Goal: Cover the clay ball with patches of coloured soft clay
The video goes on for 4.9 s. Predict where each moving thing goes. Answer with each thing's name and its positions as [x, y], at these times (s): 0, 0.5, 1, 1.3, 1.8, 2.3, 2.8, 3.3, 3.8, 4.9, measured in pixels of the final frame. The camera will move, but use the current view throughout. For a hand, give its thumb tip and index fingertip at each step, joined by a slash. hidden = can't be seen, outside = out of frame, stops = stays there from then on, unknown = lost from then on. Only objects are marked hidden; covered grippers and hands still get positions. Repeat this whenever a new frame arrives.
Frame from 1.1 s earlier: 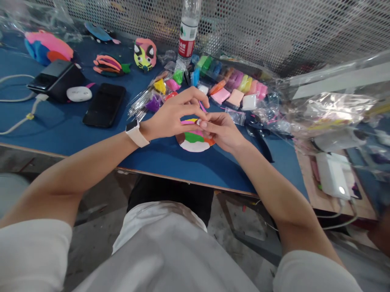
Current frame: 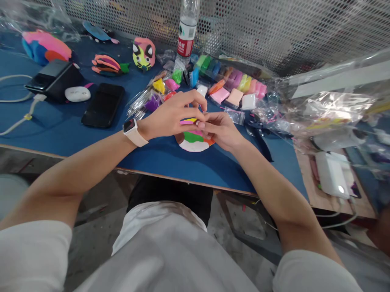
small white clay dot: [197, 122] [197, 124] [196, 125] [198, 124] [197, 124] [197, 121] [200, 121] [196, 121] [188, 124] [190, 126]
left hand: [199, 132]/[204, 125] [201, 134]/[204, 127] [202, 131]/[206, 126] [203, 132]/[208, 123] [204, 133]/[206, 124] [207, 127]/[203, 119] [207, 127]/[205, 122] [191, 91]/[200, 100] [195, 96]/[202, 99] [195, 105]/[200, 105]
right hand: [195, 125]/[198, 128] [196, 126]/[199, 129] [196, 127]/[198, 131] [197, 125]/[200, 128] [196, 125]/[198, 129] [200, 121]/[200, 127] [201, 120]/[199, 125] [192, 122]/[194, 122] [188, 123]/[188, 125] [193, 121]/[191, 120]

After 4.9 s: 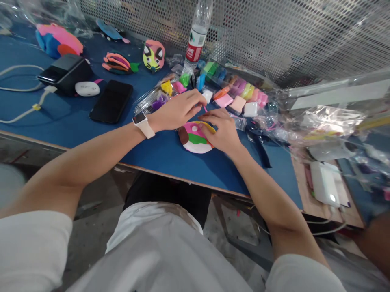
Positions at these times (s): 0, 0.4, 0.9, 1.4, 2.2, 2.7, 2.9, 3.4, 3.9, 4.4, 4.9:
left hand: [202, 108]/[206, 109] [193, 126]/[196, 131] [198, 130]/[198, 132] [197, 124]/[198, 128] [201, 125]/[198, 116] [201, 125]/[198, 116] [203, 128]/[199, 117] [201, 130]/[199, 123] [199, 128]/[194, 128] [190, 127]/[193, 132] [191, 126]/[190, 131]
right hand: [199, 124]/[196, 123] [210, 116]/[207, 116] [212, 123]/[207, 123] [212, 123]/[207, 124] [211, 121]/[209, 122] [210, 121]/[208, 121] [210, 121]/[207, 120] [214, 115]/[210, 117] stops

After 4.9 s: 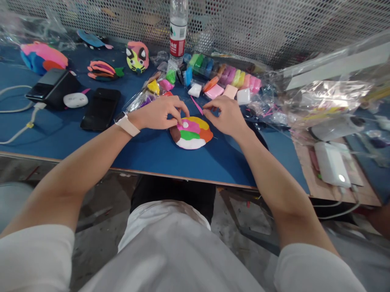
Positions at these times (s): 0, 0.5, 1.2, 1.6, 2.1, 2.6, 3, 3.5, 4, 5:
left hand: [181, 123]/[181, 129] [181, 122]/[183, 130] [184, 122]/[188, 127] [184, 123]/[186, 129] [195, 117]/[198, 103] [197, 119]/[203, 115] [198, 120]/[201, 113] [199, 120]/[202, 119] [197, 125]/[203, 122] [199, 132]/[199, 125]
right hand: [202, 110]/[200, 111] [203, 111]/[202, 113] [202, 111]/[202, 114] [202, 109]/[201, 111] [196, 111]/[196, 111] [194, 119]/[205, 106] [194, 115]/[203, 106] [193, 118]/[201, 109] [191, 123]/[202, 111] [190, 127]/[197, 112]

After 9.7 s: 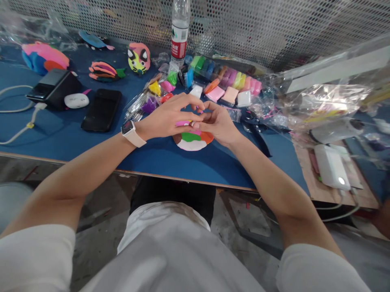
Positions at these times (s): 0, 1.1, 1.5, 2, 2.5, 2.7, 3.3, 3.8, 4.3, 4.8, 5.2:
small white clay dot: [193, 124] [193, 122] [192, 123] [192, 124] [191, 126] [191, 125] [191, 124] [192, 123] [192, 122] [194, 122] [201, 114]
left hand: [199, 132]/[203, 123] [199, 129]/[201, 121] [200, 129]/[200, 124] [200, 130]/[198, 125] [200, 133]/[200, 126] [199, 131]/[199, 127] [199, 132]/[201, 125] [202, 131]/[198, 123] [199, 127]/[198, 121] [199, 128]/[199, 123] [195, 117]/[201, 104]
right hand: [193, 129]/[197, 113] [194, 125]/[198, 111] [193, 128]/[197, 112] [192, 129]/[196, 113] [192, 131]/[197, 116] [192, 130]/[198, 115] [192, 128]/[198, 114] [192, 126]/[197, 114] [193, 126]/[200, 114] [193, 126]/[203, 115] [196, 118]/[202, 110]

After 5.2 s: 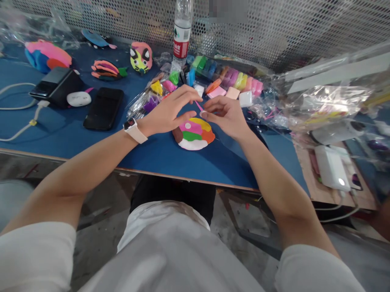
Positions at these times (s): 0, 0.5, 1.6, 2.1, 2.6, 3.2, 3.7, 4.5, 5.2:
multicoloured patched clay ball: [194, 134] [194, 134] [194, 134] [194, 134] [194, 134] [197, 132] [197, 116] stops
small white clay dot: [188, 126] [188, 126] [188, 126] [188, 126] [188, 126] [188, 126] [190, 110] stops
small white clay dot: [202, 114] [202, 125] [201, 128] [201, 128] [202, 126] [202, 125] [204, 112] stops
left hand: [197, 116]/[203, 103] [188, 109]/[196, 106] [192, 125]/[191, 127] [195, 132]/[199, 135] [197, 140]/[206, 135] [194, 130]/[186, 120] [200, 113]/[192, 108] [199, 104]/[191, 110] [202, 115]/[192, 110]
right hand: [198, 117]/[204, 110] [198, 126]/[201, 123] [195, 128]/[200, 127] [198, 124]/[203, 124] [201, 117]/[205, 119] [199, 132]/[205, 121] [201, 111]/[202, 111] [200, 111]/[205, 116] [195, 121]/[201, 113]

